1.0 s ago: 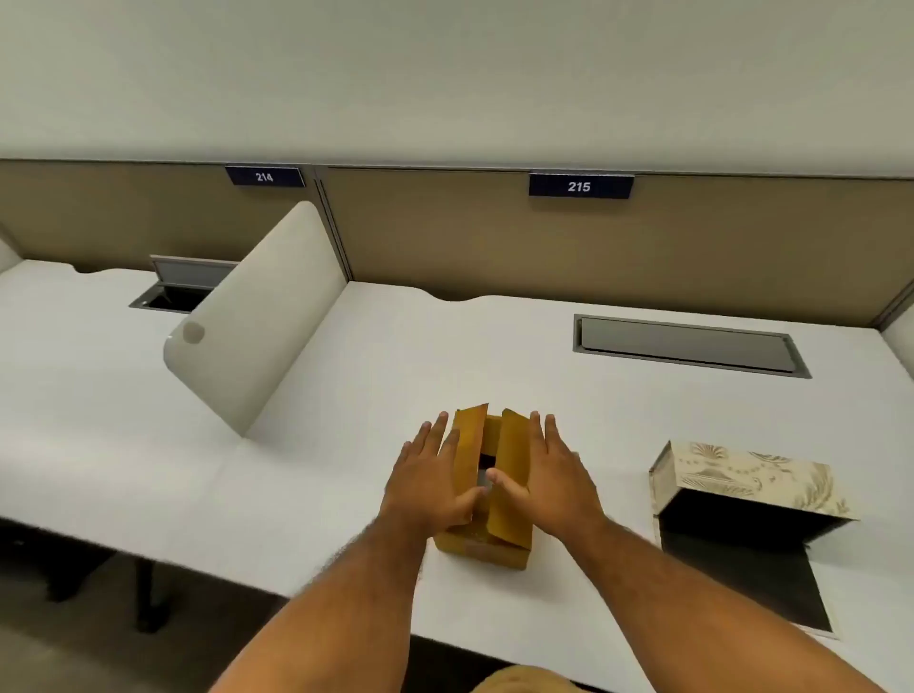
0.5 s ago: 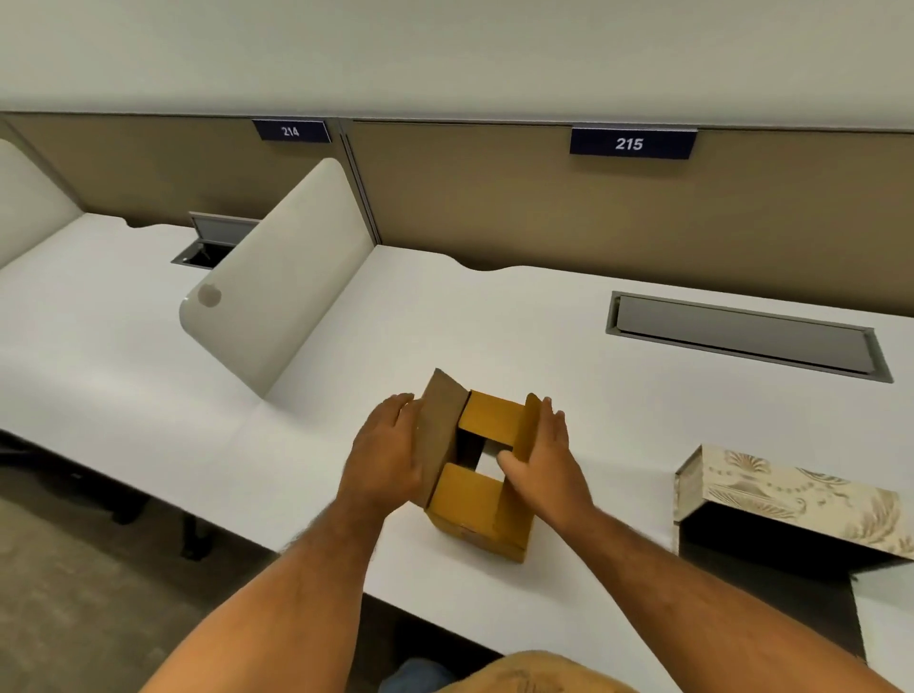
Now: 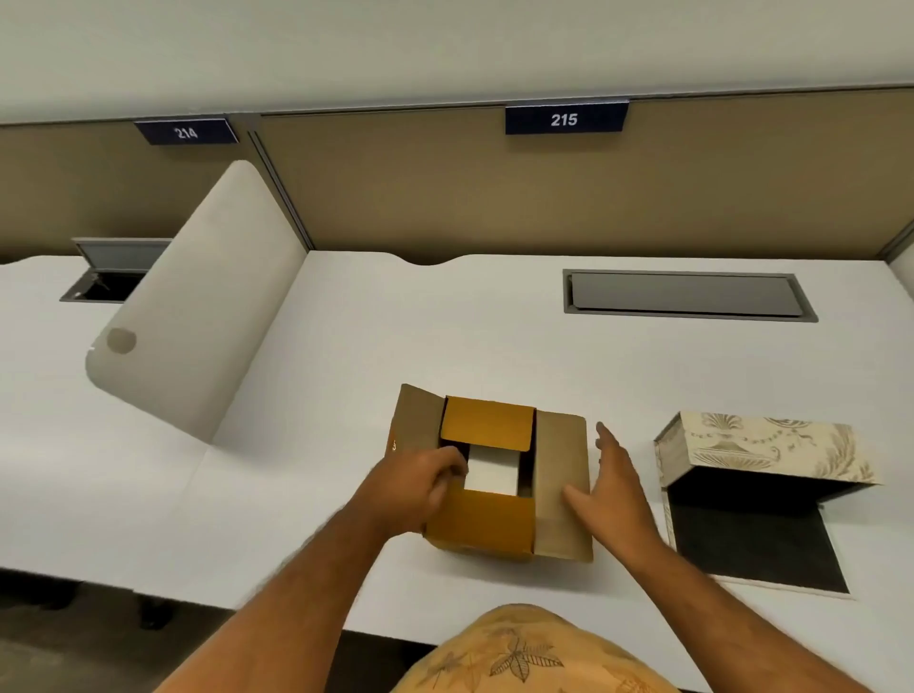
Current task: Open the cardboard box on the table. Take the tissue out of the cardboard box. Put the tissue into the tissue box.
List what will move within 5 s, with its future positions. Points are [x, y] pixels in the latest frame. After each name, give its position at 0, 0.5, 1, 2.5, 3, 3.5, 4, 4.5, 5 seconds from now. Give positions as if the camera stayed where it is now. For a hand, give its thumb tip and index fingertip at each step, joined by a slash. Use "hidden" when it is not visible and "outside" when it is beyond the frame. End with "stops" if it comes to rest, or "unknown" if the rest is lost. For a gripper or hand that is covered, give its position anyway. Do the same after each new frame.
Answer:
stack of white tissues: [491, 473] [491, 473] [491, 473] [489, 471] [485, 466] [492, 447] [539, 406] [650, 447] [850, 542]
left hand: [437, 475]/[463, 475] [475, 542]/[478, 471] [504, 523]/[468, 458] [497, 462]/[485, 462] [491, 456]/[488, 446] [492, 431]/[494, 410] [535, 426]/[529, 392] [584, 439]/[578, 408] [732, 492]/[730, 479]
right hand: [567, 487]/[598, 426] [525, 500]/[509, 471] [520, 460]/[504, 403] [498, 432]/[489, 460] [486, 428]/[498, 448] [493, 397]/[514, 396] [574, 372]/[581, 363] [720, 451]/[750, 437] [872, 564]/[869, 502]

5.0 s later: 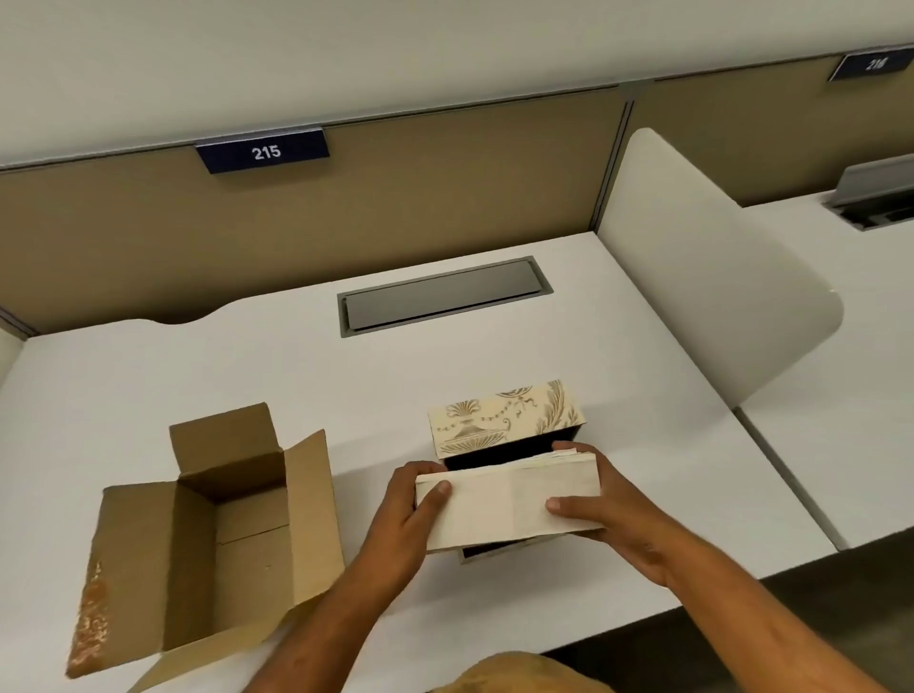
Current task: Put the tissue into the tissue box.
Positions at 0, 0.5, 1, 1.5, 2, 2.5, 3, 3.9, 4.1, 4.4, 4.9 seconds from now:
stack of white tissues: [508, 500] [530, 500] [521, 491] [520, 480] [514, 479] [511, 475] [516, 483] stops
cream floral-patterned tissue box: [508, 440] [508, 440] [508, 440] [508, 440] [508, 440] [508, 440] [510, 433] [520, 468] [522, 479] [524, 493] [527, 493]
left hand: [441, 482]/[444, 468] [474, 505]/[461, 488] [467, 497]/[450, 488] [467, 477]/[442, 477] [462, 497]/[437, 480] [459, 492]/[436, 476] [422, 433]/[423, 429] [443, 523]/[443, 512] [451, 548]/[451, 539] [460, 568]/[459, 563] [455, 563]/[457, 558]
right hand: [547, 506]/[553, 449] [572, 483]/[568, 457] [556, 473]/[561, 450] [564, 465]/[559, 460] [564, 464]/[562, 452] [561, 457]/[563, 447] [586, 403]/[580, 403] [599, 482]/[603, 476] [604, 506]/[606, 500] [608, 527]/[612, 522] [605, 526]/[610, 519]

